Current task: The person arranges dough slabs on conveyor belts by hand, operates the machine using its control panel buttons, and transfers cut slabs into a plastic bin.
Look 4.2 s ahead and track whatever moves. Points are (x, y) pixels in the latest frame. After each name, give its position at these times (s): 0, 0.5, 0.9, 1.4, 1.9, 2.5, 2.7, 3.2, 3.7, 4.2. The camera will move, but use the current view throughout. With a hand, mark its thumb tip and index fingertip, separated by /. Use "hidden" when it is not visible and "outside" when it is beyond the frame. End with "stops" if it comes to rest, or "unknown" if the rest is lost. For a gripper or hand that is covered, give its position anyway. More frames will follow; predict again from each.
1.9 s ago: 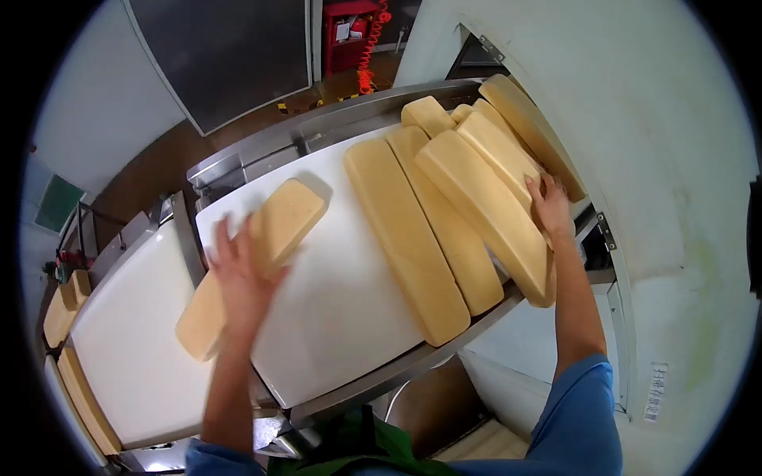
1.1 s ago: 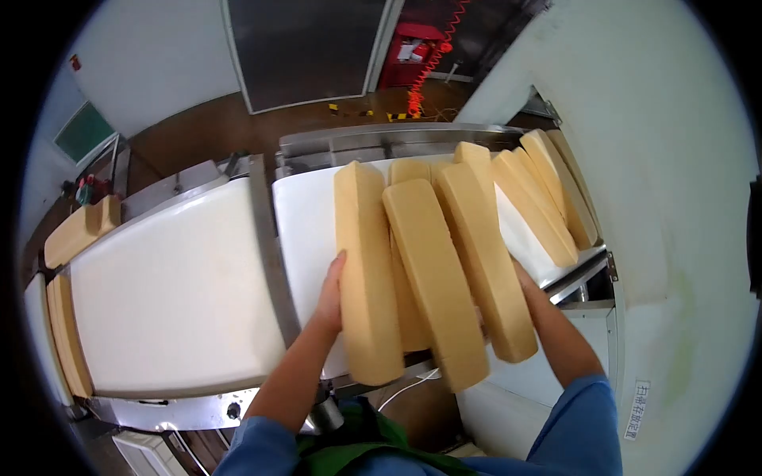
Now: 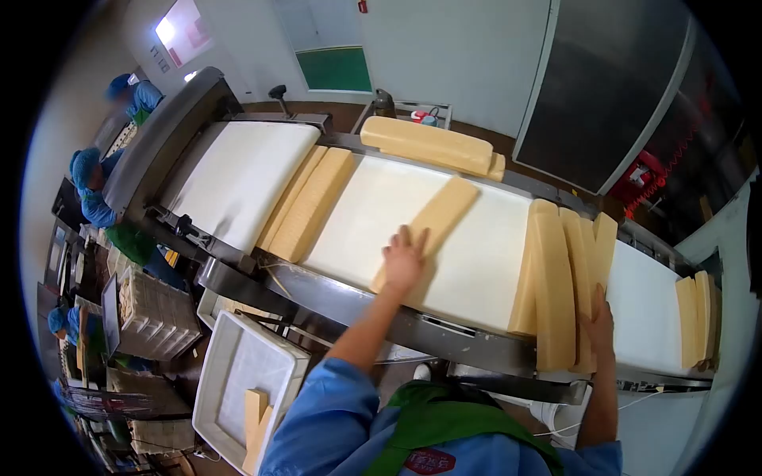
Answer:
long yellow dough slab: (429, 232) (298, 194) (298, 194) (298, 194) (298, 194) (298, 194) (298, 194) (298, 194) hidden hidden
long yellow dough slab: (551, 286) (482, 242) (385, 229) (362, 209) (321, 196) (321, 196) (321, 196) (321, 196) hidden hidden
long yellow dough slab: (579, 280) (549, 284) (530, 271) (443, 234) (347, 204) (347, 204) (347, 204) (347, 204) (347, 204) hidden
long yellow dough slab: (525, 286) (525, 286) (525, 286) (525, 286) (525, 286) (471, 245) (456, 236) (403, 222) (368, 201) (368, 201)
long yellow dough slab: (588, 238) (588, 238) (588, 238) (588, 238) (588, 238) (515, 258) (501, 258) (434, 237) (396, 210) (396, 210)
long yellow dough slab: (602, 252) (572, 264) (572, 264) (572, 264) (572, 264) (572, 264) (568, 259) (465, 237) (433, 224) (433, 224)
left hand: (419, 258)/(422, 227) (395, 231)/(384, 213) (394, 240)/(382, 216) (377, 242)/(380, 215) (385, 255)/(380, 233) (440, 293)/(435, 275) (437, 285)/(428, 255) (396, 287)/(383, 253) (362, 275)/(348, 254) (545, 330)/(550, 310)
right hand: (587, 312)/(602, 283) (477, 267)/(492, 245) (522, 314)/(550, 284) (447, 266)/(470, 249) (406, 268)/(408, 245) (510, 285)/(531, 264) (537, 283)/(566, 266) (431, 291)/(455, 257) (508, 287)/(525, 265) (661, 334)/(678, 320)

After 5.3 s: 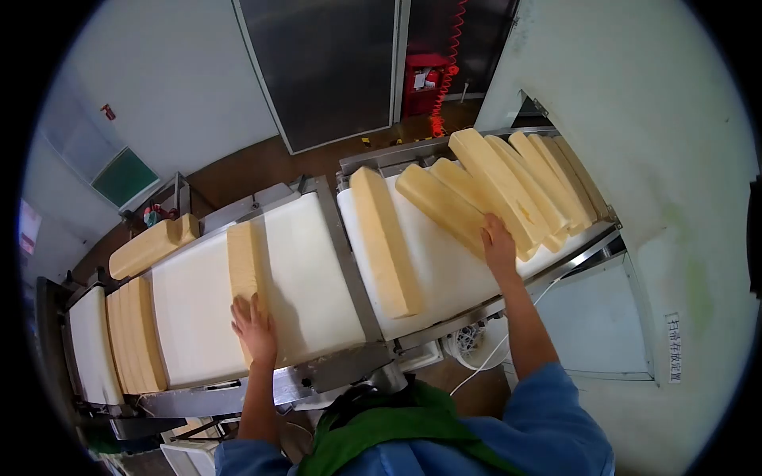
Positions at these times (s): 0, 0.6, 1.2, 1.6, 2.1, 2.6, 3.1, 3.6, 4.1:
long yellow dough slab: (248, 286) (221, 307) (221, 307) (221, 307) (141, 343) (118, 350) stops
long yellow dough slab: (385, 242) (287, 265) (248, 300) (248, 300) (158, 333) (129, 345) stops
long yellow dough slab: (446, 212) (407, 241) (375, 237) (253, 288) (158, 335) (141, 340) stops
long yellow dough slab: (494, 188) (483, 188) (419, 230) (330, 268) (185, 325) (159, 335) stops
long yellow dough slab: (467, 190) (467, 190) (467, 190) (467, 190) (467, 190) (467, 190) (394, 241) (336, 256) (258, 280)
long yellow dough slab: hidden hidden (478, 200) (478, 200) (478, 200) (478, 200) (478, 200) (449, 202) (162, 329)
left hand: (274, 318)/(258, 293) (304, 307)/(303, 279) (401, 305)/(395, 276) (289, 345)/(281, 325) (190, 382)/(174, 364) (182, 391)/(164, 379) (252, 382)/(237, 364) (375, 321)/(367, 292) (274, 336)/(271, 318)
right hand: (472, 240)/(479, 220) (476, 241)/(483, 211) (445, 260)/(439, 253) (339, 296)/(350, 270) (200, 347)/(207, 323) (252, 311)/(256, 285) (436, 291)/(449, 267) (468, 256)/(488, 224) (436, 265)/(447, 240)

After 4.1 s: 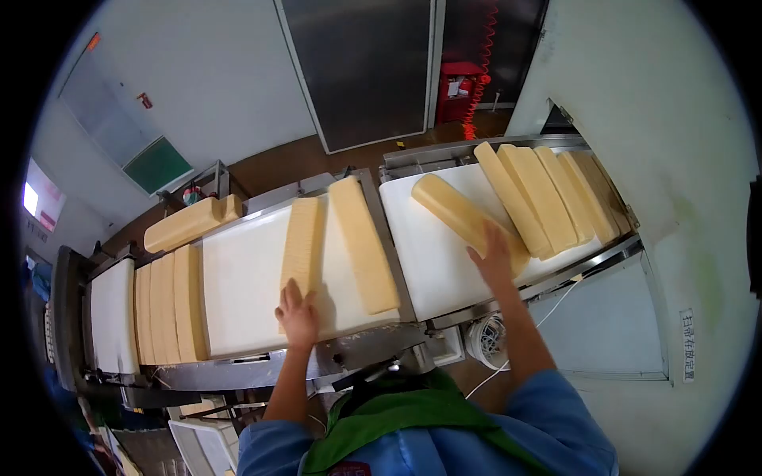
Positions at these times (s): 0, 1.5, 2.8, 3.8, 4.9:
long yellow dough slab: (302, 256) (178, 300) stops
long yellow dough slab: (467, 223) (212, 287) stops
long yellow dough slab: (512, 200) (512, 200) (330, 246) (224, 296) (170, 320)
left hand: (312, 310)/(311, 293) (206, 349)/(190, 336) (387, 300)/(380, 281) (247, 436)/(225, 424) (251, 400)/(258, 400)
right hand: (470, 250)/(482, 227) (264, 297)/(265, 267) (404, 273)/(417, 240) (240, 330)/(231, 303) (276, 378)/(250, 350)

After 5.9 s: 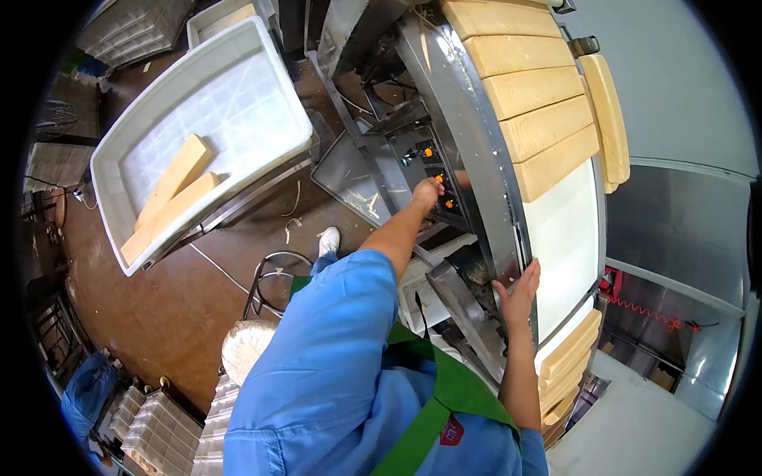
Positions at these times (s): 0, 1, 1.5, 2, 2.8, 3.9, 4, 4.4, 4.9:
long yellow dough slab: hidden hidden (592, 334) (582, 325) (586, 318) (534, 103) (526, 76) (518, 47) (518, 47)
long yellow dough slab: hidden hidden (591, 353) (591, 353) (591, 353) (548, 134) (540, 107) (532, 80) (532, 80)
long yellow dough slab: hidden hidden hidden (578, 373) (575, 366) (570, 175) (564, 149) (590, 170) (394, 65)
left hand: (438, 178)/(442, 188) (447, 202)/(450, 207) (366, 225)/(366, 229) (310, 256)/(310, 253) (551, 349)/(563, 343) (528, 183)/(536, 170) (518, 147)/(524, 134) (560, 174)/(553, 144) (423, 133)/(401, 90)

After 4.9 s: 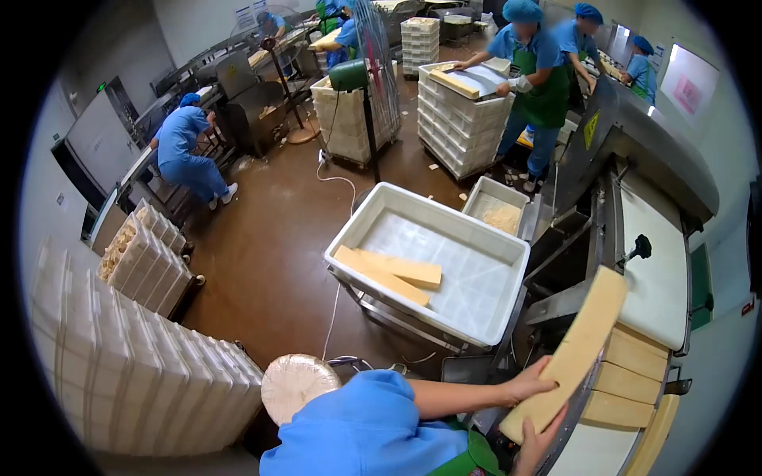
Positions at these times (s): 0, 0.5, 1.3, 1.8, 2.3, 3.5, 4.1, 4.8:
long yellow dough slab: (569, 353) (440, 294) (448, 255) (496, 292) stops
long yellow dough slab: (380, 276) (380, 276) (380, 276) (380, 276) (381, 282) (446, 254) (466, 289) (467, 290)
left hand: (556, 385)/(561, 364) (440, 297)/(447, 298) (448, 269)/(446, 264) (493, 308)/(492, 294) (391, 291)/(392, 279) (432, 263)/(436, 245) (462, 292)/(458, 288) (410, 282)/(417, 259)
right hand: (525, 418)/(561, 398) (484, 390)/(495, 370) (486, 401)/(491, 392) (474, 429)/(479, 423) (476, 432)/(481, 425) (473, 429)/(480, 423) (476, 434)/(482, 427) (475, 450)/(481, 444)

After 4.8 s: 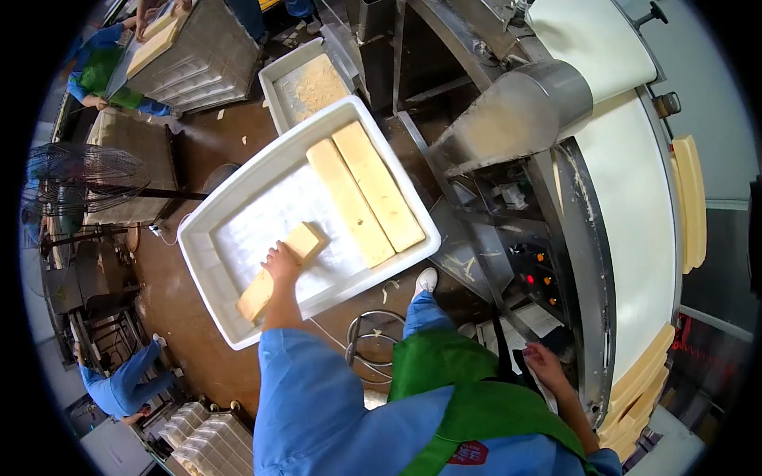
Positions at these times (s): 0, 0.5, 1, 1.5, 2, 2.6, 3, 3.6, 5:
long yellow dough slab: (281, 271) (346, 190) (357, 187) (339, 189) (339, 189) (339, 189) (339, 189) (339, 189) hidden
long yellow dough slab: (643, 367) (643, 367) (643, 367) (653, 352) (666, 329) (672, 286) (673, 290) (670, 201) hidden
long yellow dough slab: hidden hidden hidden (658, 400) (662, 392) (666, 312) (679, 311) (674, 241) (713, 220)
long yellow dough slab: hidden hidden hidden (655, 392) (655, 392) (656, 374) (669, 350) (679, 272) (701, 236)
long yellow dough slab: hidden hidden hidden (671, 416) (671, 416) (671, 416) (671, 416) (671, 416) (685, 371)
long yellow dough slab: hidden hidden hidden hidden (626, 399) (626, 399) (626, 399) (626, 399) (624, 358)
left hand: (298, 266)/(277, 241) (326, 149)/(300, 153) (389, 200)/(357, 183) (470, 242)/(466, 217) (635, 338)/(656, 325) (637, 321)/(654, 301) (643, 342)/(663, 323) (640, 253)/(655, 237) (628, 366)/(646, 356)
right hand: (525, 361)/(526, 346) (519, 364)/(522, 348) (564, 382)/(569, 367) (623, 374)/(634, 373) (638, 402)/(646, 404) (634, 384)/(648, 380) (653, 338)/(663, 338) (642, 255)/(655, 258) (619, 397)/(630, 400)

